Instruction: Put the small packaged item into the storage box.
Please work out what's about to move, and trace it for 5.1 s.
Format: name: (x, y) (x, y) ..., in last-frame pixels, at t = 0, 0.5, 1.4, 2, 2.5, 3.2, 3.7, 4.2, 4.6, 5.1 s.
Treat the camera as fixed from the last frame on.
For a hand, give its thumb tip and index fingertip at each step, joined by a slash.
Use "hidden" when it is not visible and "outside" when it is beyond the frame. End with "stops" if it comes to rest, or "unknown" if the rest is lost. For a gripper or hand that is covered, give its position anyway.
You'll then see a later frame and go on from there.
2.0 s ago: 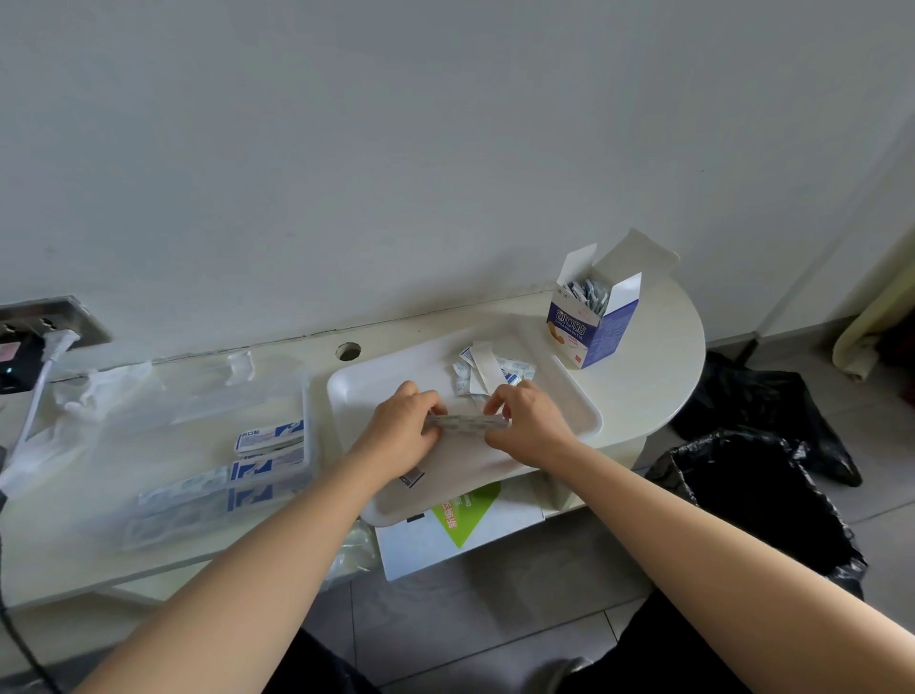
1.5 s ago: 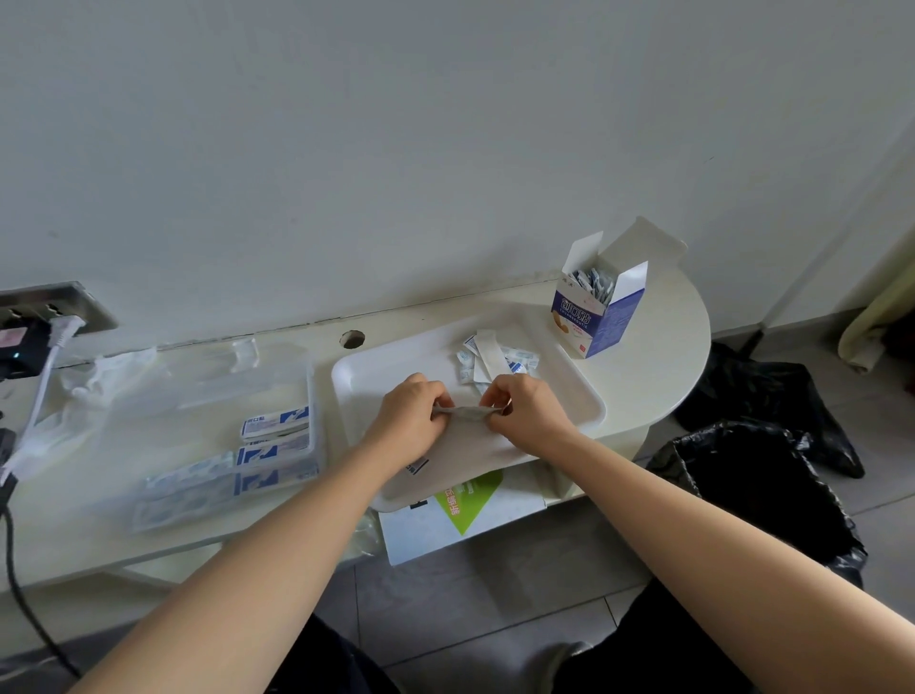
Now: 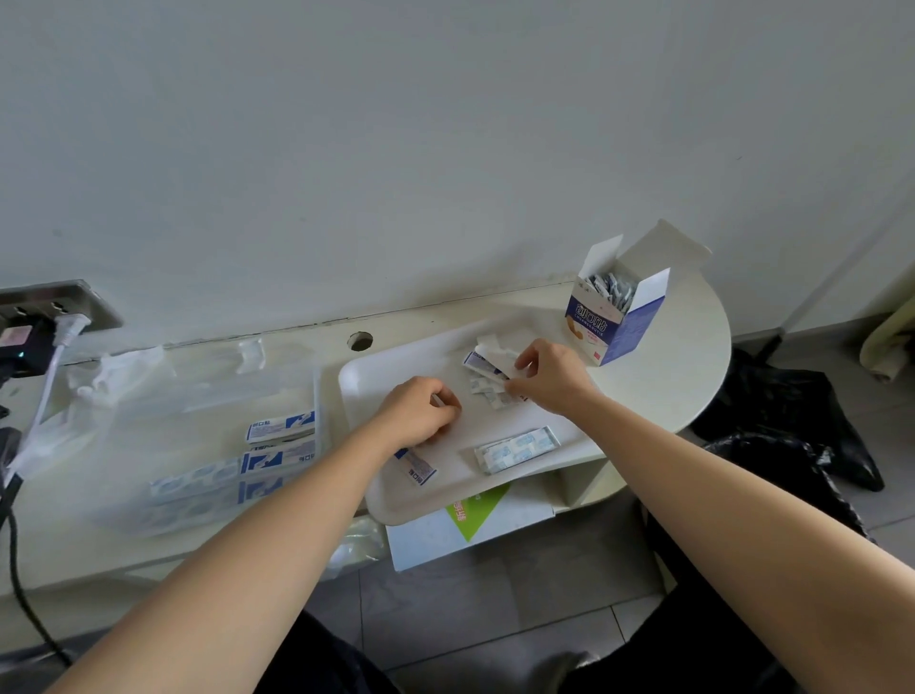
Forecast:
blue and white wrapped bandage: (413, 464) (413, 464) (413, 464) (413, 464) (420, 472) (432, 479) (424, 436) (436, 421) (452, 424) (370, 374)
blue and white wrapped bandage: (489, 368) (495, 371) (499, 379) (463, 389) (455, 418) (436, 459) (427, 430) (437, 416) (453, 421) (374, 370)
left hand: (454, 408)/(458, 408) (460, 388)/(463, 379) (479, 364)/(469, 367) (430, 398)/(426, 374) (396, 460)/(395, 432) (386, 446)/(397, 433) (405, 421)/(415, 416) (426, 423)/(424, 406) (429, 420)/(431, 416) (346, 362)/(358, 370)
right hand: (507, 386)/(519, 366) (522, 382)/(522, 371) (531, 365)/(531, 363) (459, 373)/(469, 385) (465, 411)/(461, 412) (438, 447)/(433, 448) (432, 420)/(434, 423) (444, 421)/(441, 411) (473, 422)/(465, 420) (407, 364)/(396, 361)

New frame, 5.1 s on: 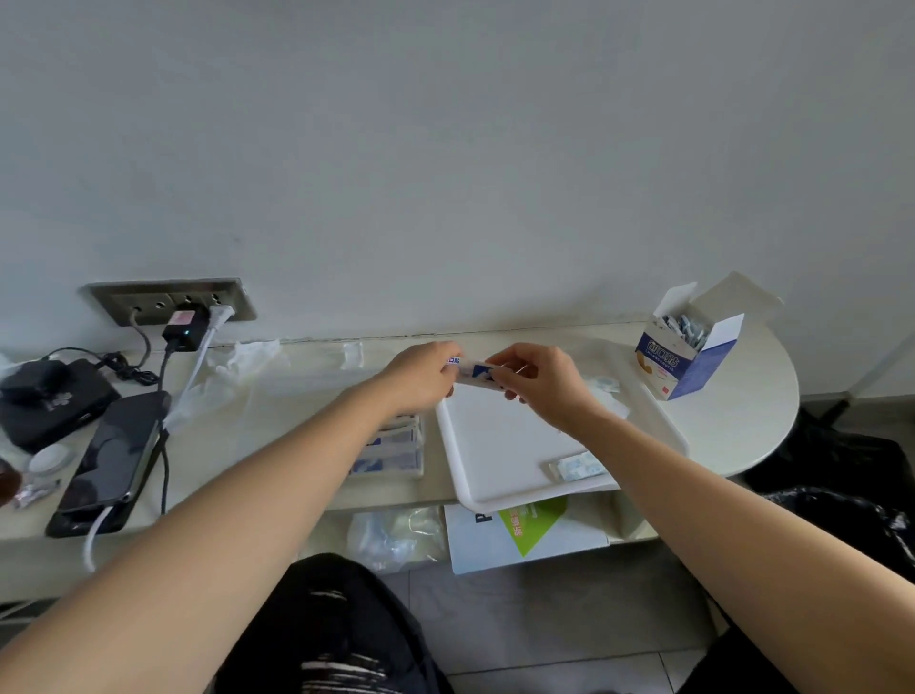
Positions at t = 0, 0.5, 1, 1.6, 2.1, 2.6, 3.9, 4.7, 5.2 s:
blue and white wrapped bandage: (476, 373) (369, 409) (383, 410) (387, 416) (387, 412) (387, 412) (387, 412) (387, 412) hidden
blue and white wrapped bandage: (476, 372) (370, 408) (384, 409) (387, 415) (387, 411) (387, 411) (387, 411) (387, 411) hidden
blue and white wrapped bandage: (595, 396) (595, 396) (595, 396) (595, 396) (595, 396) (595, 396) (593, 385) (462, 362) (380, 415)
pale wrapped bandage: hidden hidden hidden hidden hidden (546, 395) (539, 395) (524, 430) (524, 430)
left hand: (448, 364)/(455, 374) (365, 397)/(374, 400) (366, 400)/(371, 404) (373, 399)/(377, 401) (389, 379)/(404, 384) (525, 416)/(535, 411) (527, 383)/(540, 379) (442, 352)/(444, 358) (369, 431)/(352, 427)
right hand: (499, 372)/(489, 368) (399, 400)/(392, 393) (412, 394)/(404, 377) (412, 406)/(403, 397) (433, 389)/(424, 377) (586, 423)/(574, 412) (610, 385)/(603, 387) (502, 369)/(497, 363) (405, 418)/(416, 375)

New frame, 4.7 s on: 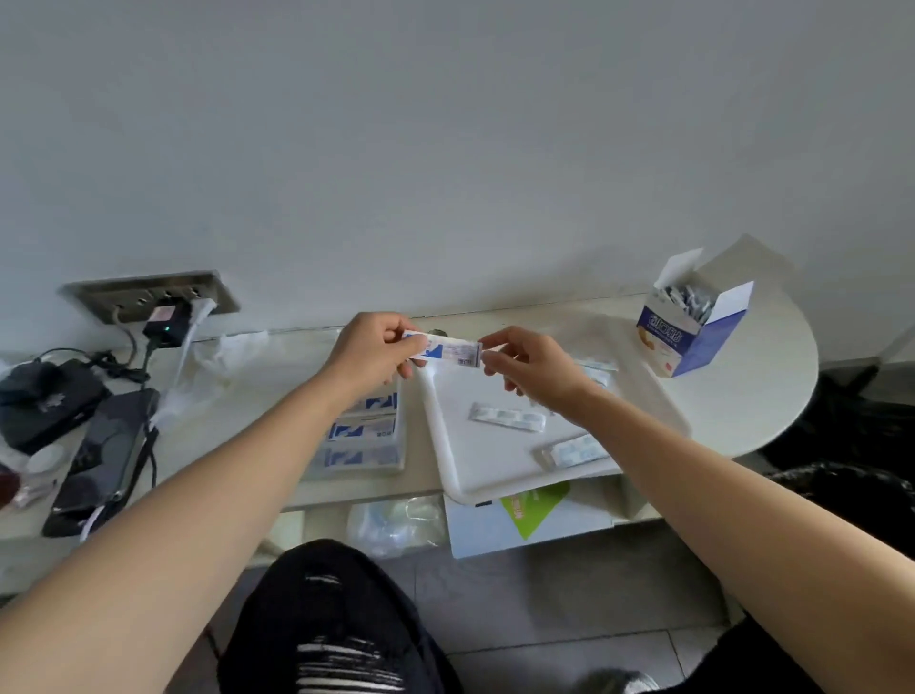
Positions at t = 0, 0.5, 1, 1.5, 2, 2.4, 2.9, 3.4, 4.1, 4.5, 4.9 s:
stack of pale wrapped bandages: (575, 451) (575, 451) (575, 451) (575, 451) (575, 451) (575, 451) (575, 451) (583, 443) (549, 426) stops
blue and white wrapped bandage: (443, 349) (363, 406) stops
pale wrapped bandage: (508, 416) (508, 416) (508, 416) (521, 426) (519, 418) (528, 395) (575, 409) (578, 439) (545, 425) stops
left hand: (422, 339)/(424, 345) (353, 423)/(337, 420) (493, 389)/(500, 381) (506, 429)/(507, 411) (503, 429)/(506, 407) (517, 401)/(512, 395) (571, 414)/(571, 395) (575, 453)/(561, 424) (526, 418)/(530, 409) (520, 428)/(517, 407) (511, 424)/(520, 421)
right hand: (486, 354)/(482, 348) (384, 410)/(397, 365) (562, 392)/(561, 370) (556, 408)/(564, 383) (542, 407)/(553, 379) (544, 404)/(547, 400) (589, 392)/(579, 401) (589, 445)/(582, 423) (561, 431)/(565, 416) stops

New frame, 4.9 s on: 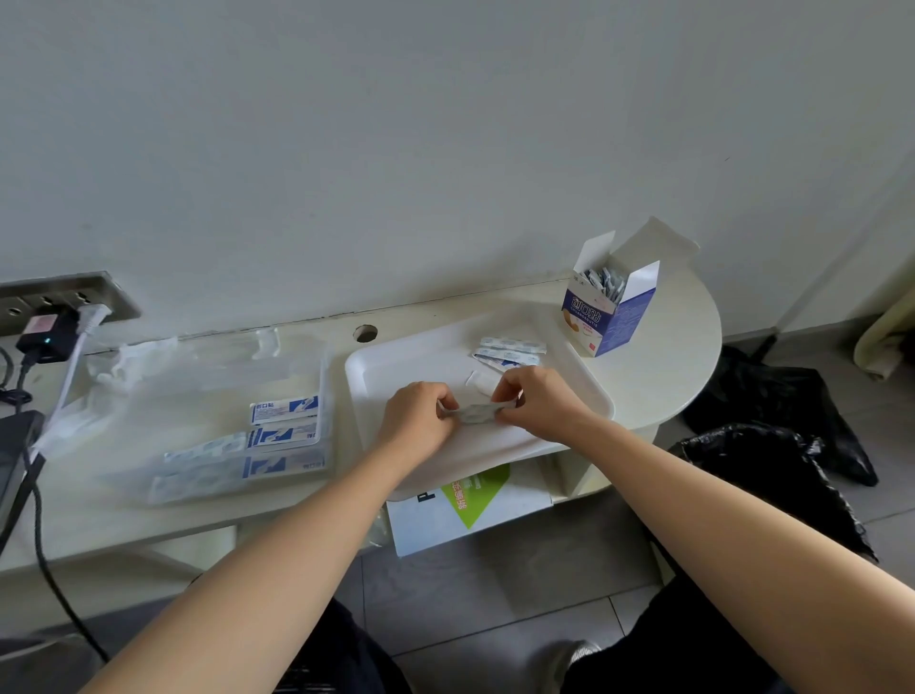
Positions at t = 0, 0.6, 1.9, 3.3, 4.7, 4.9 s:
stack of pale wrapped bandages: (476, 411) (457, 407) (452, 410) (195, 444) (207, 437) (207, 437)
pale wrapped bandage: (476, 411) (457, 407) (452, 411) (180, 448) hidden hidden
left hand: (447, 414)/(456, 410) (450, 404)/(444, 410) (446, 408)/(454, 411) (101, 429)/(128, 407) (358, 352)/(377, 352) (429, 375)/(444, 370)
right hand: (501, 414)/(498, 407) (497, 393)/(507, 377) (469, 414)/(472, 414) (239, 417)/(226, 423) (466, 347)/(459, 335) (511, 357)/(515, 330)

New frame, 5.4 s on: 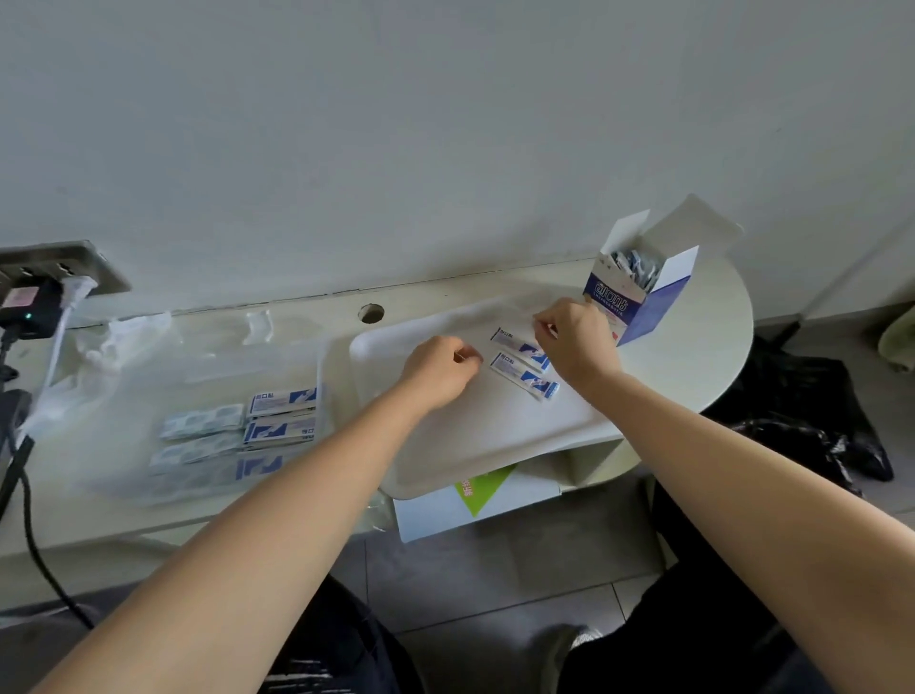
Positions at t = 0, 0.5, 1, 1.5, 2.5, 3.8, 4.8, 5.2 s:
pale wrapped bandage: (548, 328) (478, 352) (454, 380) (450, 385) hidden hidden (417, 389) (355, 347)
blue and white wrapped bandage: (520, 348) (520, 348) (522, 333) (527, 364) (512, 375) (294, 401) stops
blue and white wrapped bandage: (523, 376) (523, 376) (523, 376) (530, 373) (512, 377) (293, 424) (286, 429) (283, 431)
left hand: (475, 358)/(477, 362) (456, 355)/(473, 354) (438, 375)/(447, 378) (436, 377)/(439, 379) (495, 370)/(494, 374) (267, 422)/(260, 430) (333, 382)/(317, 407) (319, 342)/(318, 307)
right hand: (546, 323)/(548, 342) (513, 340)/(524, 318) (519, 356)/(527, 343) (532, 398)/(548, 372) (530, 382)/(537, 379) (318, 387)/(319, 362) (429, 418)/(431, 400) (360, 380)/(366, 363)

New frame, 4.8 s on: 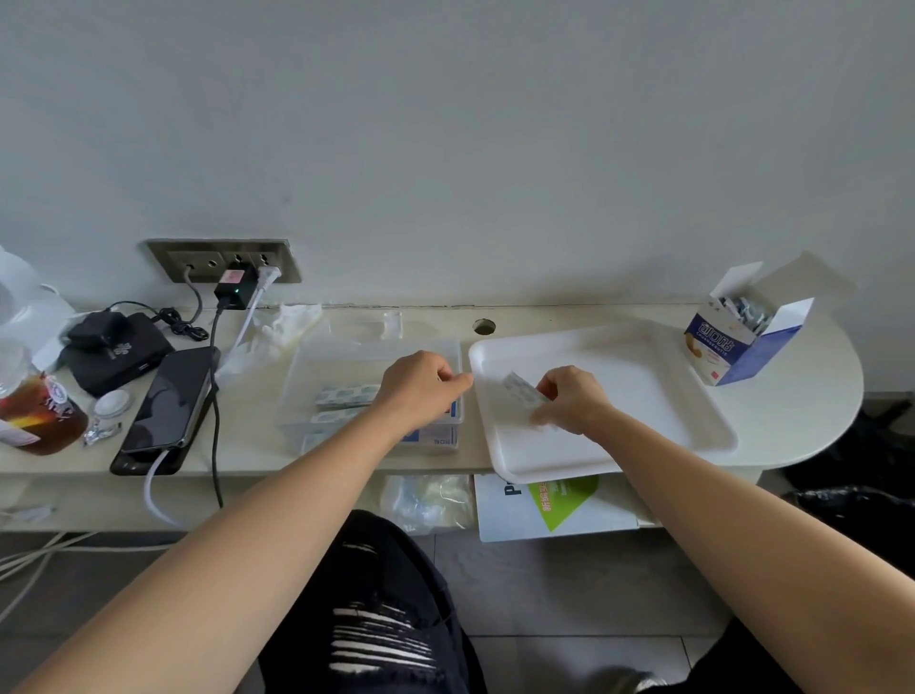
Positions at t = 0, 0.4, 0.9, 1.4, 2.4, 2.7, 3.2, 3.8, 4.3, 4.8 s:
blue and white bandage carton: (739, 339) (739, 339) (739, 339) (739, 339) (739, 339) (739, 339) (728, 332) (596, 305) (577, 342) (524, 324)
pale wrapped bandage: (526, 393) (491, 344) (400, 342) (348, 360) (324, 403) (360, 394) stops
left hand: (468, 372)/(449, 392) (474, 333)/(470, 307) (369, 336)/(369, 333) (316, 356)/(326, 342) (292, 383)/(282, 368) (401, 318)/(413, 315) (637, 362)/(638, 346) (625, 350)/(583, 285) (574, 383)/(565, 319) (531, 370)/(497, 315)
right hand: (534, 421)/(538, 405) (492, 373)/(499, 360) (424, 341)/(428, 332) (378, 352)/(378, 355) (350, 411)/(348, 408) (462, 326)/(446, 329) (723, 339)/(731, 320) (654, 329)/(655, 326) (616, 359)/(624, 358) (663, 352)/(660, 360)

